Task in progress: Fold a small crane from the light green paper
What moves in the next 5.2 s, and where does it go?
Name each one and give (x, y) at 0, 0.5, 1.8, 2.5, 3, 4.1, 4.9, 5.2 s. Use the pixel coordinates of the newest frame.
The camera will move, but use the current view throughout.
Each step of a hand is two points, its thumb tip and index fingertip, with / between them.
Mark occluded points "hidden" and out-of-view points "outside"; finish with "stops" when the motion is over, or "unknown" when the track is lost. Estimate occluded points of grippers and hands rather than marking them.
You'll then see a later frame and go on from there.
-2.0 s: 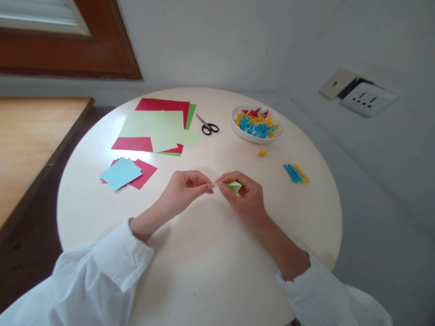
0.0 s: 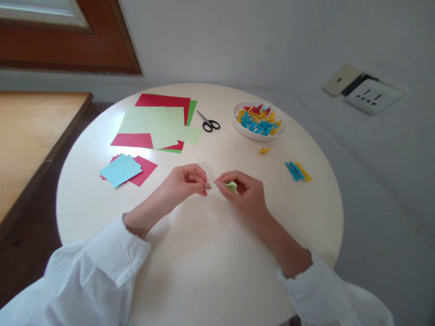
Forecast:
light green folded paper crane: (226, 185) (227, 185) (223, 180) (223, 181) (223, 182) (219, 181) (207, 179) (207, 182)
left hand: (211, 188)/(206, 183) (216, 185)/(213, 192) (215, 180)/(214, 193) (220, 180)/(216, 192) (219, 179)/(216, 192) (218, 181)/(209, 192) (214, 181)/(213, 176) (215, 183)/(215, 181)
right hand: (218, 184)/(220, 187) (218, 184)/(221, 186) (222, 178)/(219, 181) (221, 180)/(218, 183) (220, 180)/(218, 182) (217, 180)/(215, 181) (220, 181)/(214, 180) (223, 181)/(218, 183)

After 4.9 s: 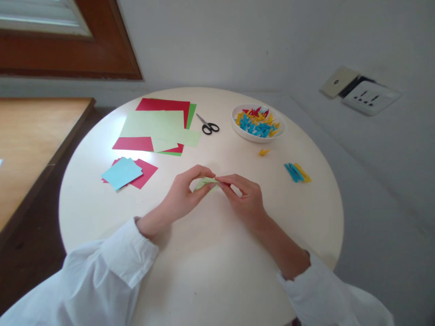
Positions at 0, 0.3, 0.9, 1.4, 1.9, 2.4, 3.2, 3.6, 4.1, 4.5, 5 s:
left hand: (214, 183)/(213, 178) (215, 186)/(215, 183) (214, 180)/(212, 183) (212, 179)/(209, 182) (212, 181)/(208, 183) (210, 181)/(208, 183) (210, 180)/(207, 183) stops
right hand: (220, 183)/(214, 182) (223, 183)/(218, 185) (218, 185)/(216, 186) (214, 185)/(218, 184) (215, 185)/(220, 187) (215, 186)/(220, 189) (214, 185)/(220, 188) (214, 184)/(221, 184) stops

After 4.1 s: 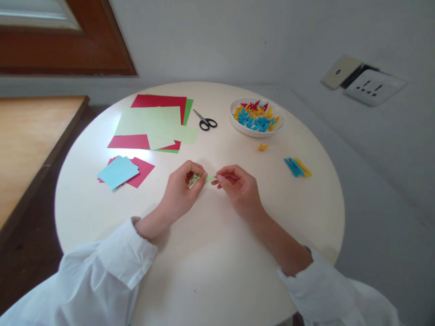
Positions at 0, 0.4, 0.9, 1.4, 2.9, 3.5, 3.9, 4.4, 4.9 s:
light green folded paper crane: (202, 179) (201, 179) (201, 179) (199, 181) (213, 182) (211, 175) (213, 173) (210, 175) (209, 174)
left hand: (206, 175)/(203, 177) (206, 175)/(203, 176) (206, 175)/(203, 177) (208, 177)/(205, 179) (210, 184)/(222, 179) (207, 174)/(207, 176) (207, 175)/(209, 174) (206, 174)/(207, 175) (203, 173)/(205, 175)

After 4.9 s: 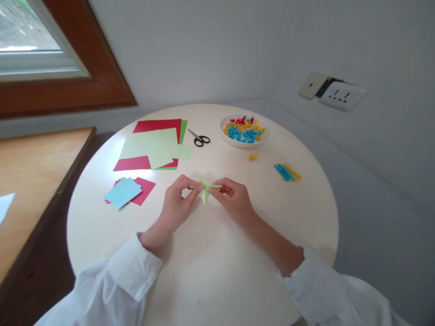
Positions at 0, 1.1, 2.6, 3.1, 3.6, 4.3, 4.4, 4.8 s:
light green folded paper crane: (205, 187) (206, 188) (211, 193) (216, 192) stops
left hand: (200, 187)/(202, 188) (203, 188)/(202, 191) (209, 190)/(207, 195) (210, 193)/(207, 197) (208, 197)/(207, 199) stops
right hand: (208, 189)/(210, 189) (209, 189)/(212, 191) (209, 191)/(212, 194) (210, 191)/(214, 194) (210, 191)/(212, 196) (212, 192)/(216, 197) stops

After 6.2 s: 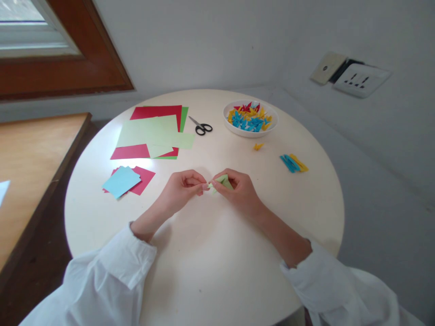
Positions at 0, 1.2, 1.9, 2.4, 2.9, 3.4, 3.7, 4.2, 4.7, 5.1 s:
light green folded paper crane: (219, 183) (216, 184) (215, 182) (214, 181) (213, 180) (210, 181) stops
left hand: (211, 186)/(207, 188) (216, 188)/(207, 185) (213, 185)/(208, 186) (213, 182)/(207, 184) (215, 180)/(205, 183) (212, 180)/(203, 179) stops

